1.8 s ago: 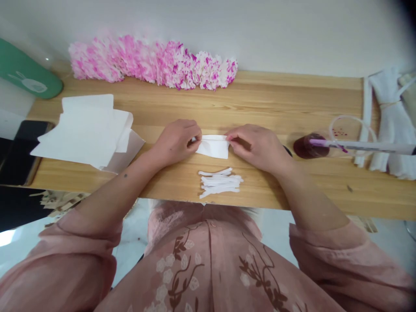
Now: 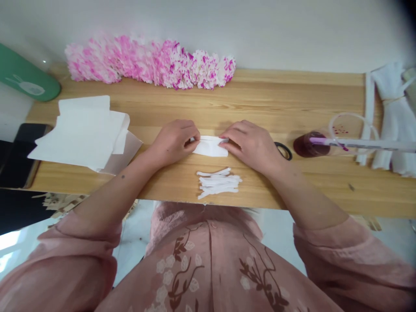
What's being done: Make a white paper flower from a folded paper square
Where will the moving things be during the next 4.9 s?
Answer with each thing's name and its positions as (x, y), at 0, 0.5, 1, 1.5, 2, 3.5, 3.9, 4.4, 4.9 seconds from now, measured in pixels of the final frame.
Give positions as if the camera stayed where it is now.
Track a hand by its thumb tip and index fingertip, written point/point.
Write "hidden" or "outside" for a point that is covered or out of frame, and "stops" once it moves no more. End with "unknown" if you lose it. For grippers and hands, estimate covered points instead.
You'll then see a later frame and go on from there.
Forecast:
left hand: (196, 139)/(196, 143) (194, 141)/(194, 142) (196, 140)/(197, 135) (208, 145)/(207, 137) (207, 141)/(206, 138) (205, 142)/(204, 141) (199, 139)/(197, 138) (199, 143)/(193, 144) (199, 144)/(193, 145)
right hand: (222, 144)/(219, 140) (223, 140)/(221, 140) (222, 140)/(221, 141) (222, 140)/(222, 142) (222, 142)/(220, 139) (221, 143)/(216, 138) (222, 141)/(221, 140) (225, 141)/(227, 143) (228, 145)/(228, 146)

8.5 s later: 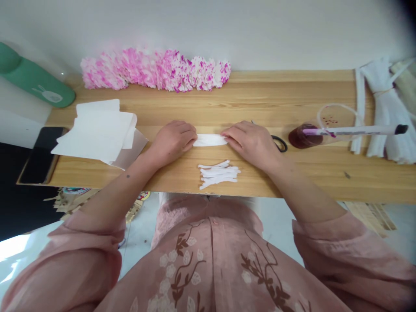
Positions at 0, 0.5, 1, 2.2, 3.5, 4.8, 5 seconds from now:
left hand: (194, 139)/(194, 142) (193, 137)/(193, 142) (193, 137)/(194, 142) (205, 140)/(205, 138) (207, 139)/(206, 138) (201, 136)/(203, 136) (201, 135)/(203, 137)
right hand: (228, 138)/(222, 137) (228, 137)/(220, 138) (222, 140)/(222, 140) (224, 138)/(218, 136) (267, 115)/(244, 101) (225, 136)/(220, 135) (225, 136)/(221, 135)

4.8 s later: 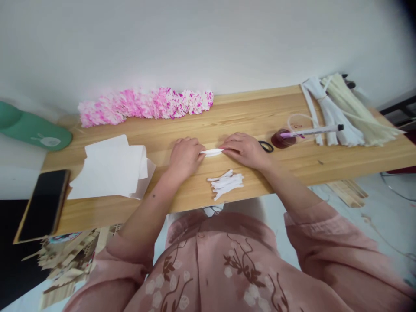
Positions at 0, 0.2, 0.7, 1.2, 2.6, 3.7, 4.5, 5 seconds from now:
left hand: (203, 153)/(204, 153) (203, 153)/(205, 154) (189, 131)/(190, 118) (212, 153)/(212, 142) (210, 148)/(207, 145) (214, 154)/(213, 152) (210, 147)/(207, 150) (209, 149)/(207, 152)

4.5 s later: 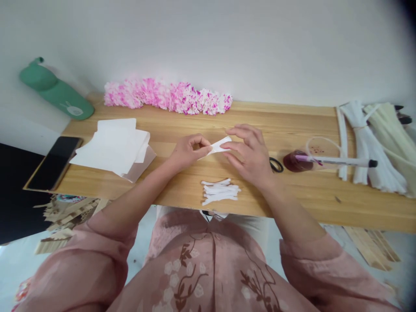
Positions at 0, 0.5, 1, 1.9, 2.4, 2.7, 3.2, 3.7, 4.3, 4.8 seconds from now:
white paper square, pleated: (215, 147) (213, 151) (213, 156) (210, 158) (210, 156) (211, 157) (211, 157) (215, 158) stops
left hand: (212, 148)/(208, 151) (211, 151)/(209, 153) (212, 156)/(208, 158) (210, 135)/(214, 122) (210, 159)/(209, 152) (206, 161)/(206, 149) (207, 159)/(209, 153) (209, 157)/(209, 157) stops
right hand: (226, 151)/(221, 148) (223, 153)/(220, 147) (217, 157)/(216, 156) (218, 157)/(216, 157) (218, 158)/(216, 157) (218, 158)/(216, 157) (217, 159)/(216, 157) (241, 141)/(237, 147) (236, 146)/(230, 142) (232, 155)/(227, 156)

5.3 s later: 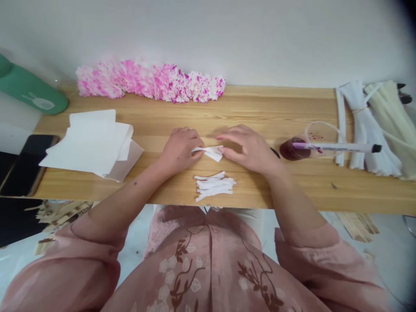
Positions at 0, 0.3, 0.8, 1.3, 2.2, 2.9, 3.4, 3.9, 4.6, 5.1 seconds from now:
white paper square, pleated: (208, 152) (207, 150) (207, 150) (207, 147) (206, 142) (206, 134) (206, 130) (209, 130) (206, 134) (205, 137)
short white pipe cleaner: hidden hidden hidden hidden hidden (220, 146) (197, 132) (200, 130) (196, 132) (194, 132)
left hand: (203, 149)/(203, 150) (203, 149)/(203, 149) (201, 149)/(202, 150) (198, 146)/(200, 148) (198, 142)/(198, 145) (196, 137)/(198, 139) (196, 136)/(195, 142) (198, 138)/(199, 145) (201, 134)/(198, 146) (200, 134)/(195, 144)
right hand: (220, 150)/(213, 142) (213, 153)/(210, 146) (216, 150)/(212, 148) (216, 172)/(216, 176) (220, 168)/(218, 168) (224, 151)/(220, 152) (198, 141)/(201, 147) (197, 138)/(202, 147) (199, 139)/(204, 135) (199, 140)/(207, 143)

